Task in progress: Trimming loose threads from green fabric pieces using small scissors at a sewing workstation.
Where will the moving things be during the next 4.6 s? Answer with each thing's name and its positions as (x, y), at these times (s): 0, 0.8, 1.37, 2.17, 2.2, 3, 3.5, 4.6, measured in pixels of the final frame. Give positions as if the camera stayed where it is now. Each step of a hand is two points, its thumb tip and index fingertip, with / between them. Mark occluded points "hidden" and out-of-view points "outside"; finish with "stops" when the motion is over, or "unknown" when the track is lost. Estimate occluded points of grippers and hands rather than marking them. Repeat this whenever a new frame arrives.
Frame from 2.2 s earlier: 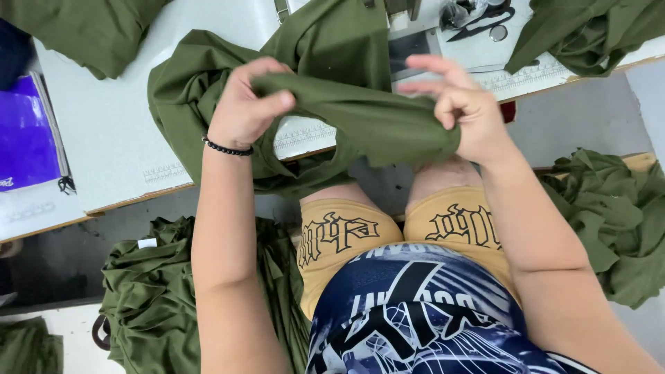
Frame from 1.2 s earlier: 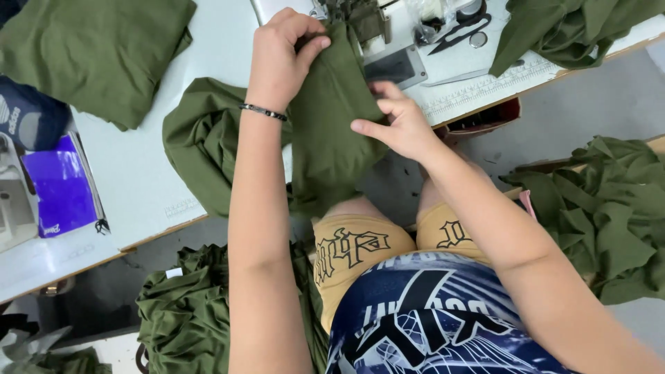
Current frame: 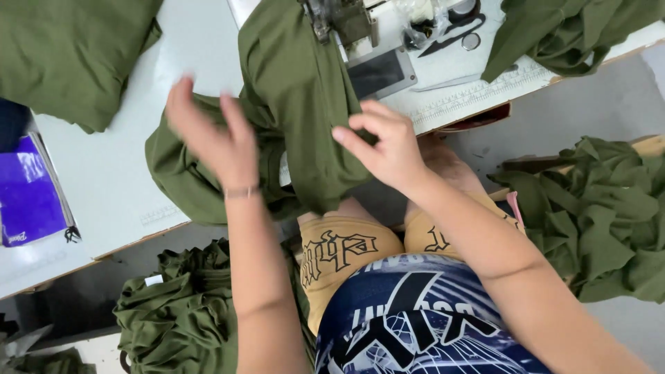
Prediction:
olive green fabric garment: (286, 109) (245, 127) (273, 129) (255, 105) (255, 105) (268, 116) (271, 117) (272, 112)
left hand: (220, 94)/(187, 76) (340, 183)/(331, 165) (367, 220)/(361, 216) (348, 106)/(337, 117) (349, 101)/(337, 111) (351, 171)/(339, 156) (361, 212)/(359, 211) (351, 140)/(357, 133)
right hand: (337, 130)/(350, 136) (339, 185)/(341, 159) (370, 186)/(362, 185) (337, 106)/(334, 102) (336, 107)/(336, 108) (340, 117)/(352, 129) (349, 113)/(351, 121) (366, 140)/(368, 109)

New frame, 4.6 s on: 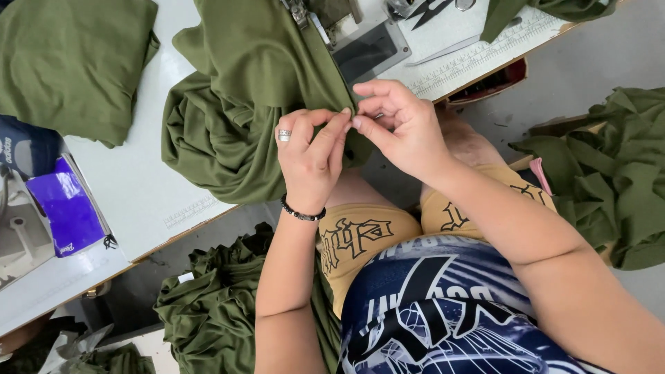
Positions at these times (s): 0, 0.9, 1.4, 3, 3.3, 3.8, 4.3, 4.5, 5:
olive green fabric garment: (260, 104) (240, 97) (236, 122) (265, 145) (268, 139) (253, 157) (253, 158) (256, 154) (249, 167)
left hand: (343, 122)/(347, 114) (290, 57)/(303, 51) (293, 98)/(257, 39) unknown
right hand: (359, 120)/(357, 87) (328, 60)/(343, 37) (347, 84)/(358, 59) (360, 119)/(360, 131) (387, 151)/(384, 160) (348, 168)/(345, 131) (376, 169)/(392, 115) (385, 174)/(391, 130) (366, 169)/(372, 117)

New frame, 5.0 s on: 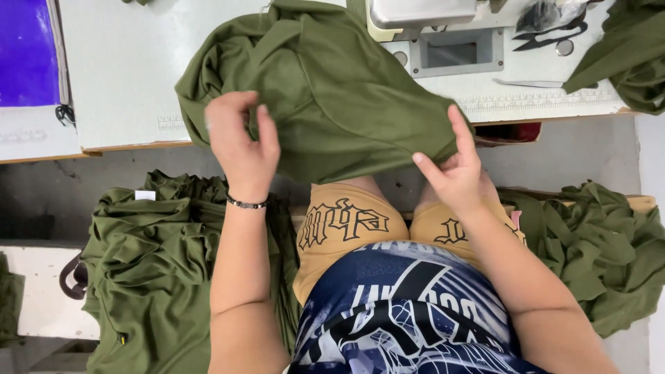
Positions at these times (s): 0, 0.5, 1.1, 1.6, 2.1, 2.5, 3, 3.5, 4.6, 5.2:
olive green fabric garment: (317, 99) (309, 95) (307, 93) (289, 75) (306, 90) (306, 89) (293, 101) (319, 98) (386, 219) (368, 200)
small black thread snips: (550, 34) (550, 34) (550, 34) (550, 34) (463, 92) (394, 137) (442, 113) (499, 93) (523, 154) (498, 158)
left hand: (256, 106)/(256, 95) (269, 28)/(266, 15) (248, 42)/(254, 49) (285, 100)/(309, 82) (247, 105)/(282, 68) (300, 113)/(331, 81) (375, 120)/(375, 89) (335, 134)/(332, 136) (399, 275)/(406, 270) (374, 198)/(377, 193)
right hand: (418, 154)/(458, 107) (441, 131)/(435, 115) (441, 125)/(430, 114) (563, 65)/(549, 50) unknown

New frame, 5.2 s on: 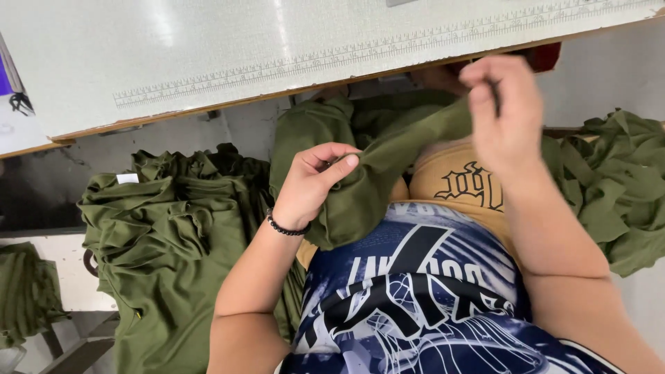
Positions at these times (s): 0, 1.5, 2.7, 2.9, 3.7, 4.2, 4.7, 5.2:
olive green fabric garment: (348, 161) (332, 151) (335, 164) (338, 160) (325, 151) stops
small black thread snips: (492, 96) (397, 169) (415, 145) (411, 142) (395, 132) (411, 123) (386, 146) (398, 155)
left hand: (355, 158)/(359, 152) (371, 165)/(370, 159) (293, 170)/(302, 165) (301, 164)/(307, 147) (354, 141)/(359, 137) (360, 146)/(361, 141) (359, 145)/(366, 144) (360, 149)/(367, 153)
right hand: (472, 87)/(464, 78) (391, 165)/(381, 163) (407, 164)/(394, 156) (391, 163)/(385, 149) (368, 150)/(378, 138) (396, 124)/(385, 109) (385, 149)/(376, 139) (381, 152)/(376, 150)

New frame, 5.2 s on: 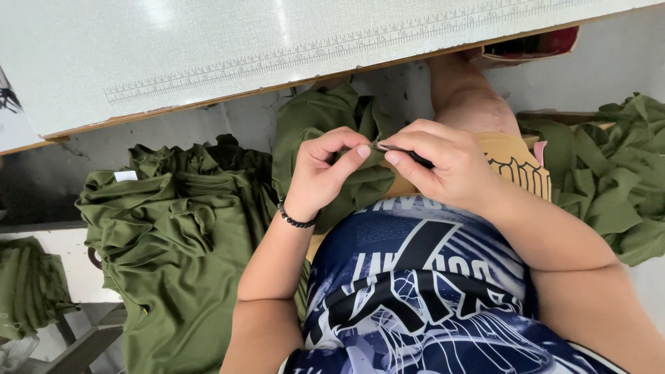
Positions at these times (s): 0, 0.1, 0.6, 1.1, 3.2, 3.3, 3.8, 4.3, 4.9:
olive green fabric garment: (327, 151) (330, 150) (333, 138) (337, 139) (331, 146) (328, 150) (326, 150) (325, 152) (325, 158)
small black thread snips: (407, 155) (410, 153) (459, 101) (431, 137) hidden hidden (383, 159) (422, 141) (419, 138)
left hand: (366, 148)/(373, 151) (369, 149)/(376, 152) (383, 137)/(383, 138) (387, 142)/(388, 139) (318, 194)/(312, 187) (326, 189)/(320, 184) (327, 185)/(318, 175) (300, 177)/(297, 171) (306, 184)/(302, 180)
right hand: (388, 152)/(384, 150) (390, 149)/(388, 152) (445, 99)/(436, 92) (414, 128)/(412, 133) unknown

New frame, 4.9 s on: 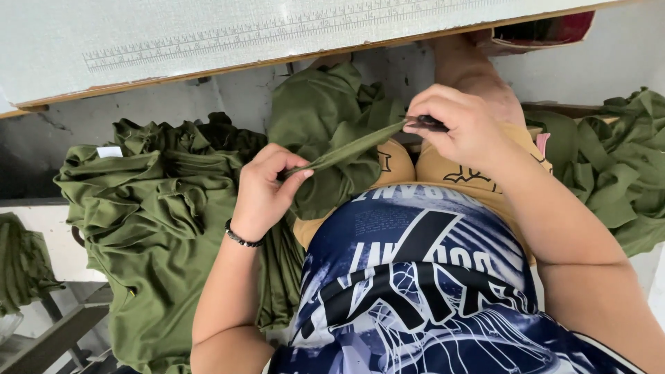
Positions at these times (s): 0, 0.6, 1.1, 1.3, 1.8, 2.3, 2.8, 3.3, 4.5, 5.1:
olive green fabric garment: (327, 140) (331, 135) (324, 133) (327, 130) (331, 134) (329, 128) (326, 129) (328, 129) (335, 123) (334, 124)
small black thread snips: (427, 124) (441, 132) (398, 135) (389, 147) (420, 130) (399, 157) (386, 161) (392, 162) (421, 128) (417, 122)
left hand: (305, 167)/(302, 163) (324, 160)/(329, 157) (334, 153)/(340, 158) (325, 149)/(330, 156) (349, 162)/(353, 162) (351, 153)/(361, 152) (353, 156)/(362, 151) (356, 154)/(366, 153) (390, 144)/(388, 138) (390, 148)/(386, 149)
right hand: (410, 124)/(412, 120) (417, 142)/(424, 145) (364, 167)/(362, 146) (366, 161)/(371, 160) (392, 147)/(402, 148) (387, 153)/(375, 140) (381, 161)/(370, 147) (382, 158)/(372, 150) (411, 117)/(406, 138) (401, 129)/(400, 126)

